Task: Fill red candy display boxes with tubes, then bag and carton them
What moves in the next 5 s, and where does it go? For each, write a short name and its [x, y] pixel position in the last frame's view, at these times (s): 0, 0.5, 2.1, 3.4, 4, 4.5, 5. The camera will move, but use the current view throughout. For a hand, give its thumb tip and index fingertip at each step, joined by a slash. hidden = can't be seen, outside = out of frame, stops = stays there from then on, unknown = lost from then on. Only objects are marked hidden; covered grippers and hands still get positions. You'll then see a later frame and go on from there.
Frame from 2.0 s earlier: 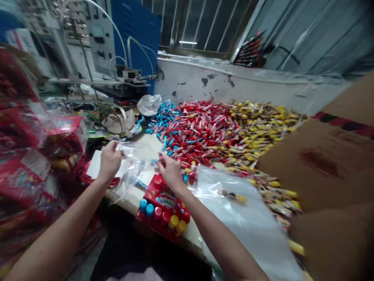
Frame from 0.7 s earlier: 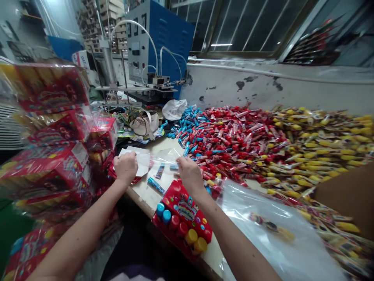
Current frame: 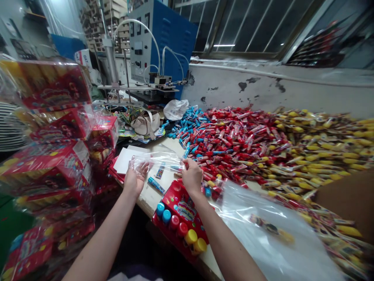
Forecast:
red display box filled with tubes: [182, 221] [182, 221] [182, 221] [182, 221] [183, 212] [172, 229] [173, 232]
clear plastic bag: [158, 163] [155, 164] [144, 182] [155, 187] [166, 177] [180, 183] [180, 186]
left hand: [134, 161]/[136, 156] [135, 165]/[135, 159] [145, 192]/[142, 196] [151, 209]/[147, 218] [156, 184]/[152, 190] [163, 187]/[161, 190] [161, 186]/[159, 192]
right hand: [183, 163]/[181, 164] [172, 166]/[177, 162] [157, 165]/[156, 167] [178, 181]/[175, 190] unknown

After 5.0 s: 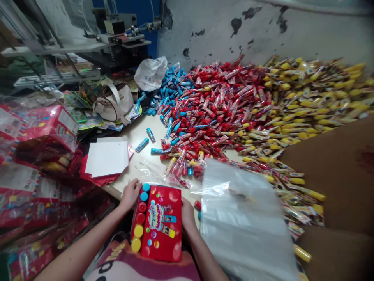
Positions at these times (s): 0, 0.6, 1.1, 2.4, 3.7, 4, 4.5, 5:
red display box filled with tubes: [158, 221] [157, 215] [157, 218] [156, 210] [155, 214] [155, 206] [158, 206] [163, 196]
clear plastic bag: [161, 176] [160, 177] [159, 181] [156, 207] [155, 211] [155, 212] [161, 199] [168, 188]
left hand: [141, 182]/[140, 188] [144, 182]/[141, 183] [139, 187]/[136, 189] [132, 220]/[135, 208] [127, 244]/[126, 243] [125, 229]/[124, 235] [130, 185]/[127, 191] [142, 176]/[136, 181]
right hand: [172, 199]/[170, 200] [178, 188]/[176, 186] [183, 198]/[182, 199] [171, 240]/[175, 215] [178, 242]/[172, 242] [180, 232]/[176, 237] [194, 206]/[195, 214] [197, 200]/[199, 208]

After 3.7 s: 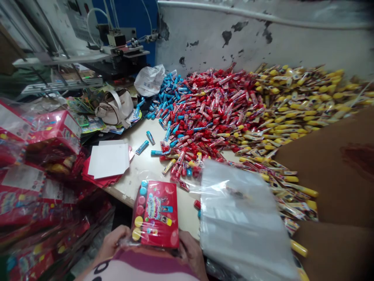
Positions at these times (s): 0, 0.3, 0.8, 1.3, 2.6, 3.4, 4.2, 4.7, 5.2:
red display box filled with tubes: [157, 214] [157, 205] [160, 202] [166, 192] stops
clear plastic bag: [157, 211] [156, 211] [162, 196] [168, 186] [159, 189] [158, 188] [155, 193] [161, 184] [163, 184]
left hand: [130, 242]/[128, 243] [128, 227]/[126, 234] [133, 183]/[130, 189] [144, 175]/[139, 180] [139, 162]/[146, 160] [143, 162]/[146, 159] [141, 162]/[146, 165] [135, 158]/[136, 159] [133, 159]/[133, 159]
right hand: [179, 241]/[173, 241] [181, 229]/[177, 235] [193, 202]/[194, 210] [197, 197]/[198, 205] [149, 167]/[150, 157] [154, 156]/[150, 159] [143, 155]/[145, 159] unknown

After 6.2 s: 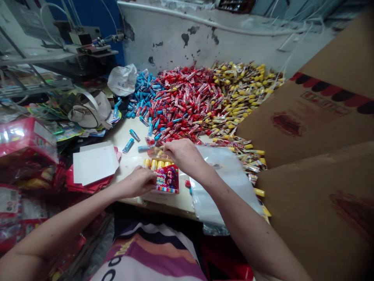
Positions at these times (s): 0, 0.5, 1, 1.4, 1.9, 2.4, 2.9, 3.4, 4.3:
clear plastic bag: [159, 172] [161, 173] [160, 175] [161, 177] [162, 178] [164, 178] [164, 177] [164, 177] [151, 180]
left hand: [155, 185]/[152, 187] [154, 181]/[153, 184] [141, 186]/[147, 184] [160, 187]/[169, 162] [160, 191]/[172, 163] [159, 191]/[172, 164] [160, 190]/[172, 163] [163, 191]/[171, 159] [131, 179]/[129, 186]
right hand: [166, 150]/[165, 153] [162, 186]/[159, 192] [163, 198]/[156, 188] [165, 203]/[157, 197] [166, 203]/[157, 200] [170, 184]/[180, 182] [183, 188]/[181, 198] [191, 180]/[188, 178] [156, 167]/[155, 160]

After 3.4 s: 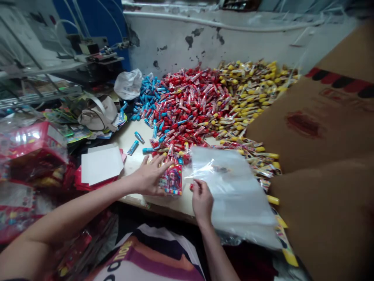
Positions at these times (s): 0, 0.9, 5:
red display box filled with tubes: [165, 179] [158, 184] hidden
clear plastic bag: [167, 179] [153, 181] hidden
left hand: [164, 193]/[173, 161] [134, 180]/[131, 186] unknown
right hand: [195, 183]/[192, 181] [158, 168]/[158, 162] outside

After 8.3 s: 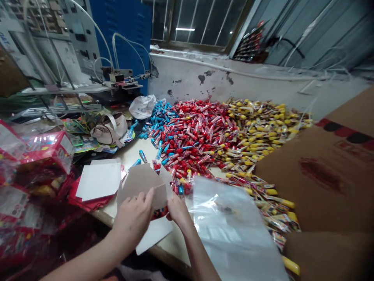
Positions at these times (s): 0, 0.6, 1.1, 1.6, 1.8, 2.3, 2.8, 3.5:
red and white folding display box: [146, 200] [153, 204] [159, 206] [153, 212] [151, 209] [150, 213] [154, 209] [146, 206]
left hand: [149, 206]/[153, 191] [158, 204]/[154, 204] [169, 203]/[159, 209] [171, 207]/[161, 213] [167, 207]/[161, 211] [129, 214]/[130, 197] [131, 205]/[136, 187] [132, 202]/[127, 192]

